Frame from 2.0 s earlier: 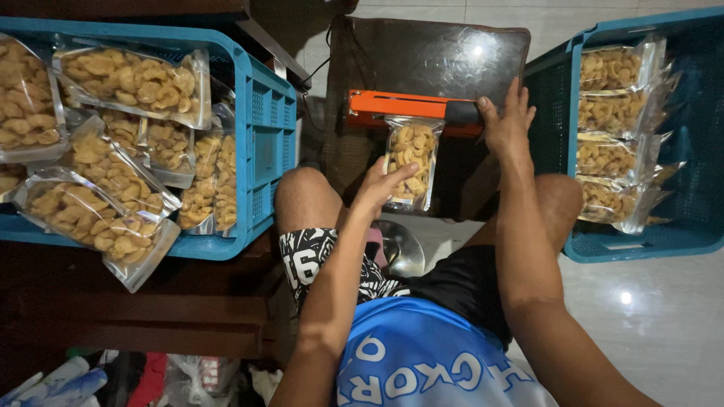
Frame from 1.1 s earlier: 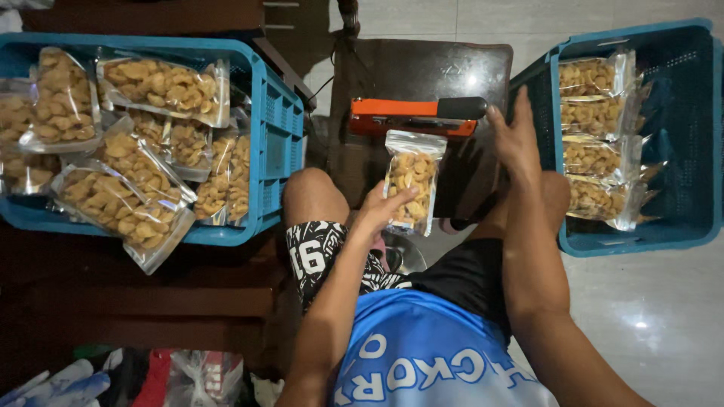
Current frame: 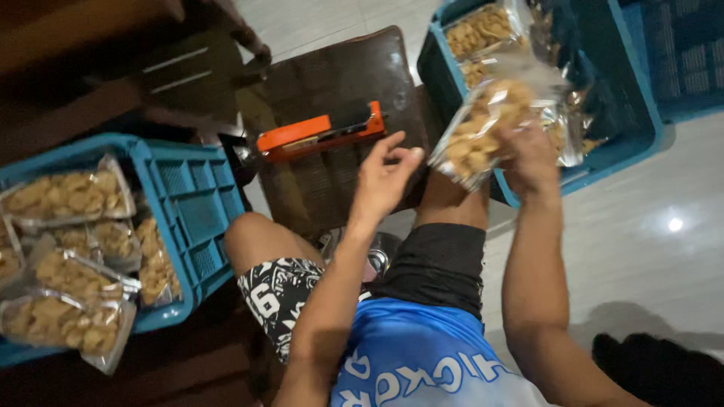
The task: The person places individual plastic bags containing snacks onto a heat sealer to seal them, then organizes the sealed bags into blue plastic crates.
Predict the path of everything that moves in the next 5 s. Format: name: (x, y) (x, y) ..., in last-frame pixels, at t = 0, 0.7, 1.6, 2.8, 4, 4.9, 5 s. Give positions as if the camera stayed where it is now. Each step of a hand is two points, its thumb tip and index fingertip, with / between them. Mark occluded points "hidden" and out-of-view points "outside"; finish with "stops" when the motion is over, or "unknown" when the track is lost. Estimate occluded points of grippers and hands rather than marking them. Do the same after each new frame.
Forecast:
clear snack pouch: (489, 124) (543, 171) stops
clear snack pouch: (70, 196) (70, 196) (70, 196) (52, 202) (344, 188) (336, 167) (338, 167)
orange heat sealer: (321, 130) (321, 130) (321, 130) (321, 130) (330, 122) stops
left hand: (417, 155)/(402, 133) (367, 149)/(358, 139) (234, 189)/(240, 180) (125, 254)/(134, 233) (339, 189)/(350, 192) (328, 163)/(341, 167) (329, 164)/(342, 168)
right hand: (499, 130)/(506, 103) (543, 164)/(614, 146) (313, 154)/(314, 107) (120, 189)/(61, 152) (373, 74)/(381, 43) (372, 89)/(394, 54) (374, 90)/(397, 54)

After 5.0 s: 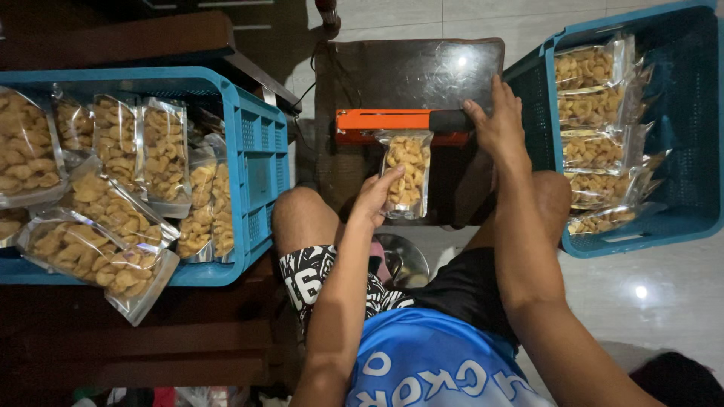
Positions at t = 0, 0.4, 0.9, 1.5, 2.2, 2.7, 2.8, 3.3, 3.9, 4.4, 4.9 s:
clear snack pouch: (407, 172) (404, 172) (406, 176) (406, 177) (406, 204) (405, 200) (399, 194) (490, 176) (683, 72) (674, 63) (699, 49)
left hand: (401, 168)/(407, 174) (401, 170)/(406, 173) (402, 171)/(407, 174) (401, 173)/(406, 174) (403, 206)/(411, 207) (403, 202)/(412, 201) (408, 209)/(404, 197) (484, 231)/(456, 183) (601, 90)/(596, 99) (624, 64)/(609, 69) (647, 46)/(637, 43)
right hand: (465, 104)/(498, 74) (463, 108)/(497, 82) (465, 108)/(499, 84) (465, 109)/(502, 84) (489, 124)/(494, 108) (435, 162)/(431, 168) (427, 175)/(425, 181) (452, 220)/(480, 167) (673, 83)/(693, 46) (659, 70)/(676, 44) (668, 79)/(687, 40)

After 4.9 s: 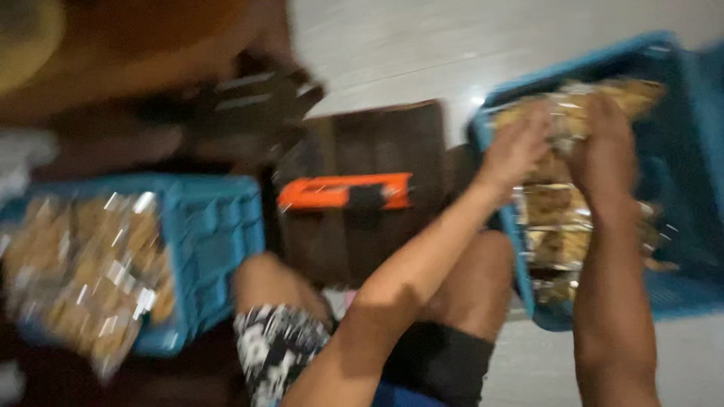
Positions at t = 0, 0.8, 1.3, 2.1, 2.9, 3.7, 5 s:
clear snack pouch: (611, 104) (614, 84) stops
clear snack pouch: (85, 317) (85, 317) (117, 324) (249, 293) (334, 232) stops
orange heat sealer: (345, 193) (345, 193) (345, 193) (345, 193) (341, 185) (347, 183) (353, 179)
left hand: (535, 115)/(545, 104) (114, 333)/(68, 357) (161, 330)/(144, 329) (258, 306)/(275, 288) (344, 232)/(353, 234) stops
right hand: (588, 135)/(594, 97) (188, 320)/(186, 297) (142, 327)/(156, 288) (277, 236)/(270, 185) (390, 164)/(416, 134) (394, 165)/(423, 136) (400, 163)/(429, 138)

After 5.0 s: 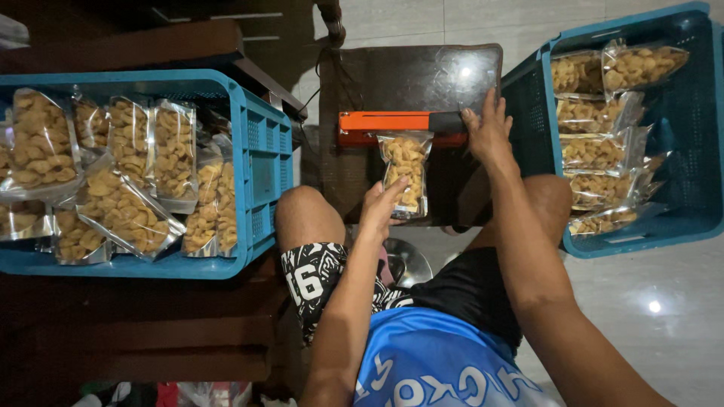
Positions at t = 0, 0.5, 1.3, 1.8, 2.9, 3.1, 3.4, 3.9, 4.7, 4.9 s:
clear snack pouch: (404, 174) (405, 175) (452, 196) (545, 151) (678, 103) (693, 95) (667, 111) stops
clear snack pouch: (124, 210) (124, 210) (124, 210) (124, 210) (124, 210) (124, 210) (124, 210) (124, 210) (149, 204) (193, 197)
left hand: (405, 179)/(405, 182) (405, 180)/(406, 180) (449, 206)/(452, 210) (539, 210)/(536, 167) (644, 137)/(639, 141) (606, 119)/(603, 126) (464, 119)/(495, 119) (230, 189)/(237, 179) (168, 220)/(122, 224) (200, 231)/(151, 203)
right hand: (465, 111)/(493, 89) (466, 109)/(499, 84) (485, 159)/(478, 156) (528, 183)/(564, 144) (674, 129)/(691, 89) (676, 128)/(715, 86) (540, 136)/(567, 88) (271, 211)/(245, 177) (174, 214)/(182, 185) (201, 215)/(200, 167)

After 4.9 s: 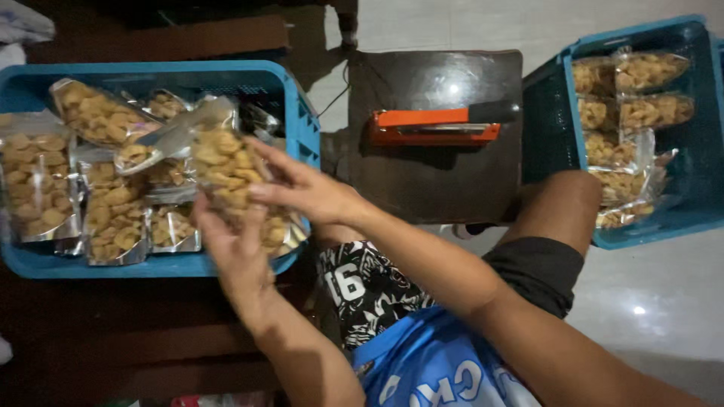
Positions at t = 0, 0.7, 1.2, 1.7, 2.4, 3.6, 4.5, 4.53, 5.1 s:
clear snack pouch: (240, 179) (442, 176) (438, 170) (436, 170) (438, 170) (437, 173) (457, 181) (455, 182) (458, 200)
orange heat sealer: (437, 124) (437, 124) (427, 125) (426, 125) (424, 130) (423, 131) (439, 122) stops
left hand: (259, 202)/(206, 179) (442, 193)/(436, 171) (446, 174)/(441, 167) (443, 172)/(439, 159) (447, 174)/(437, 164) (444, 177)/(438, 166) (464, 191)/(456, 181) (465, 191)/(458, 181) (454, 223)/(452, 186)
right hand: (260, 187)/(251, 148) (479, 133)/(485, 115) (498, 101)/(522, 80) (492, 106)/(519, 78) (487, 112)/(515, 94) (484, 114)/(515, 96) (489, 133)/(482, 128) (486, 136)/(479, 130) (482, 188)/(470, 191)

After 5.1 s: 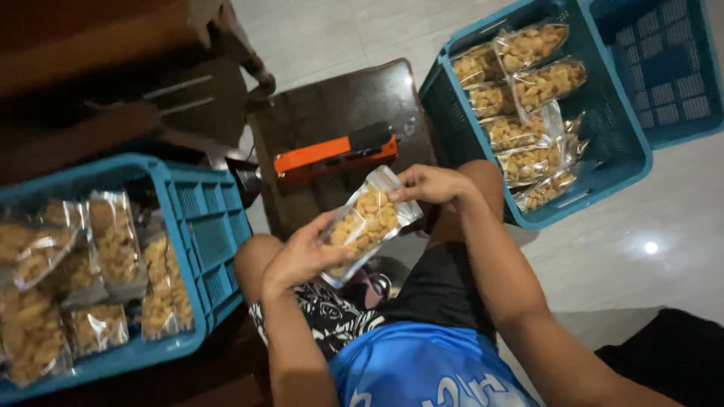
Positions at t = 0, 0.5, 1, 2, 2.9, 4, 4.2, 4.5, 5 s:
clear snack pouch: (368, 223) (500, 104) (591, 104) (566, 90) stops
clear snack pouch: (116, 246) (116, 246) (116, 246) (116, 246) (162, 207) (301, 181) (328, 183) (359, 185) (359, 169)
orange heat sealer: (336, 153) (336, 153) (336, 153) (336, 153) (336, 153) (336, 153) (336, 153) (345, 131) (349, 126)
left hand: (352, 257)/(351, 215) (424, 110)/(423, 115) (520, 109)/(510, 123) (334, 131)/(336, 116) (156, 256)/(147, 254) (293, 193)/(301, 181) (342, 204)/(350, 197) (369, 198)/(377, 192) (365, 176)/(373, 175)
right hand: (393, 203)/(386, 206) (528, 148)/(520, 138) (560, 123)/(559, 117) (449, 101)/(444, 84) (215, 227)/(208, 217) (310, 164)/(311, 156) (341, 154)/(348, 148) (392, 93)/(412, 82) (392, 89)/(407, 73)

